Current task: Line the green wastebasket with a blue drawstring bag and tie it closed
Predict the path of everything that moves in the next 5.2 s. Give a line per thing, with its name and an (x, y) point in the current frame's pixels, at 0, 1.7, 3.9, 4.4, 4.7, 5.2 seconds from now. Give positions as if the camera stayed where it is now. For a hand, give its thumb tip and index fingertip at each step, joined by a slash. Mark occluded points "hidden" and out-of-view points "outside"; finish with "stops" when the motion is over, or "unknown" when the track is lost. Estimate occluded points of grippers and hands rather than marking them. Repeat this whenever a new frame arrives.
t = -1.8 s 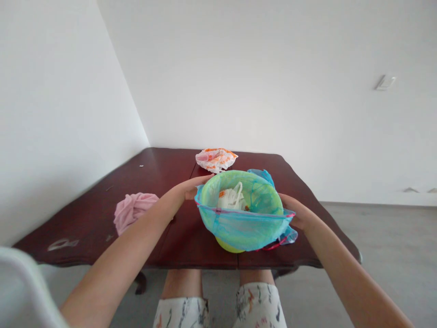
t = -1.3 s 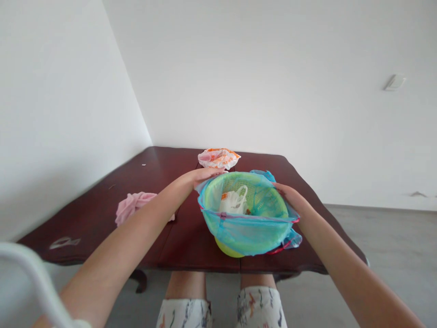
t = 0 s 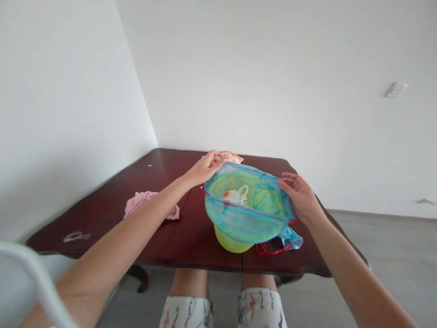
blue drawstring bag: (247, 206) (254, 204) (251, 205) (253, 209) (255, 213) (257, 212)
left hand: (226, 162)/(223, 159) (182, 168)/(187, 166) (191, 168)/(206, 171) (237, 135)/(241, 149) (277, 146)/(260, 169) (284, 125)/(257, 148)
right hand: (277, 181)/(282, 176) (318, 206)/(327, 205) (286, 209)/(330, 168) (287, 189)/(320, 165) (273, 180)/(277, 161) (279, 141)/(278, 155)

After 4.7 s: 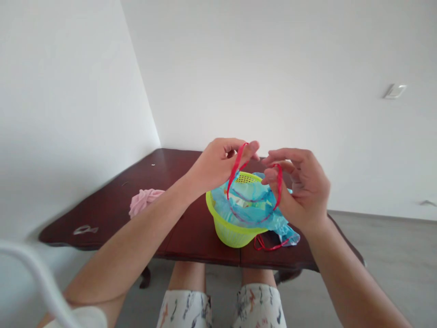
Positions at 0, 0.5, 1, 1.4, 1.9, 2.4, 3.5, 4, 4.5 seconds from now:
blue drawstring bag: (249, 202) (251, 202) (268, 208) (253, 214) (247, 206) (248, 204) (245, 201) (240, 202) (236, 205)
left hand: (268, 143)/(255, 165) (276, 124)/(252, 145) (299, 238)/(275, 201) (292, 181)/(268, 206) (267, 149)/(269, 175) (267, 169)/(262, 170) (207, 193)/(209, 213) (223, 199)/(222, 216) (230, 218)/(228, 198)
right hand: (265, 173)/(269, 156) (270, 138)/(271, 152) (260, 173)/(272, 169) (273, 163)/(274, 143) (273, 175)/(273, 183) (268, 182)/(264, 166) (272, 171)/(271, 188) (251, 191)/(248, 182) (243, 199)/(240, 192)

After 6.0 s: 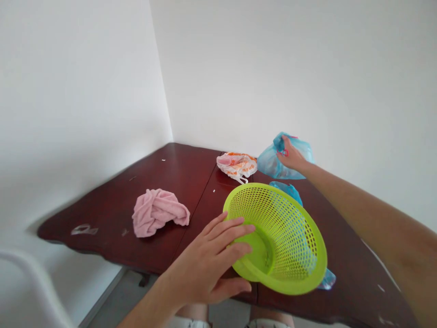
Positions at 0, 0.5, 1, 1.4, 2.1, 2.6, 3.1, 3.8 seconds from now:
blue drawstring bag: (283, 159) (275, 172) (285, 176) stops
pink cloth: (158, 211) (158, 211) (168, 207) (174, 209) (302, 236) (266, 241) (274, 257) (250, 226)
left hand: (253, 292)/(251, 253) (180, 212)/(176, 199) (169, 216)/(163, 204) (167, 212)/(169, 203) (294, 237)/(318, 191) (254, 291)/(238, 248) (242, 291)/(227, 246) (246, 255)/(231, 250)
right hand: (277, 154)/(279, 139) (283, 174)/(283, 166) (293, 228)/(292, 212) (304, 214)/(303, 205) (296, 237)/(287, 179) (258, 240)/(249, 228) (292, 267)/(272, 252) (248, 227)/(242, 225)

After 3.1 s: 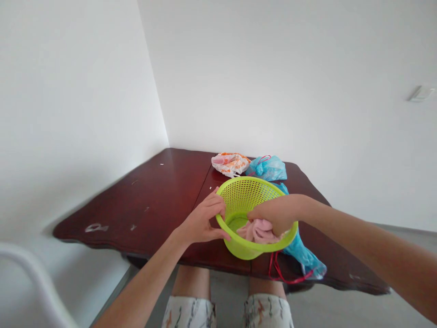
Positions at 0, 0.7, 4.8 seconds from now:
pink cloth: (259, 231) (241, 209) hidden
left hand: (231, 245)/(220, 221) (236, 227)/(224, 224) unknown
right hand: (273, 236)/(258, 227) (239, 210)/(234, 210) (271, 249)/(290, 189)

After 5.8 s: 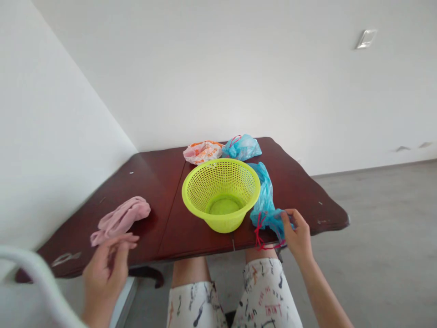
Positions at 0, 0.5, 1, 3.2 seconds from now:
blue drawstring bag: (264, 200) (256, 256) (246, 307) (221, 101)
left hand: (131, 240)/(132, 235) (239, 268)/(247, 257) (203, 246)/(207, 257) outside
right hand: (281, 211)/(280, 217) (264, 245)/(262, 258) (278, 240)/(275, 248) unknown

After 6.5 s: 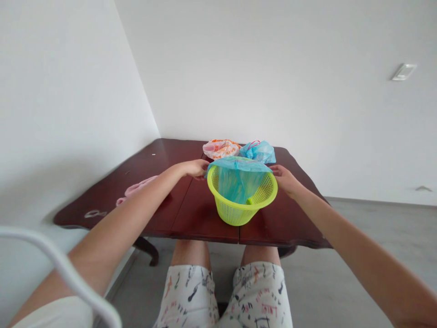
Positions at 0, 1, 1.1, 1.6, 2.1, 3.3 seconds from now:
green perforated wastebasket: (241, 194) (239, 204) (239, 205) (235, 201) (236, 200) (235, 189)
blue drawstring bag: (240, 177) (238, 193) (238, 195) (235, 191) (237, 192) (235, 184)
right hand: (263, 178)/(267, 172) (276, 207)/(276, 207) (276, 208)/(276, 207) (267, 214)/(267, 219) (263, 219)/(255, 217) (259, 211)/(253, 210)

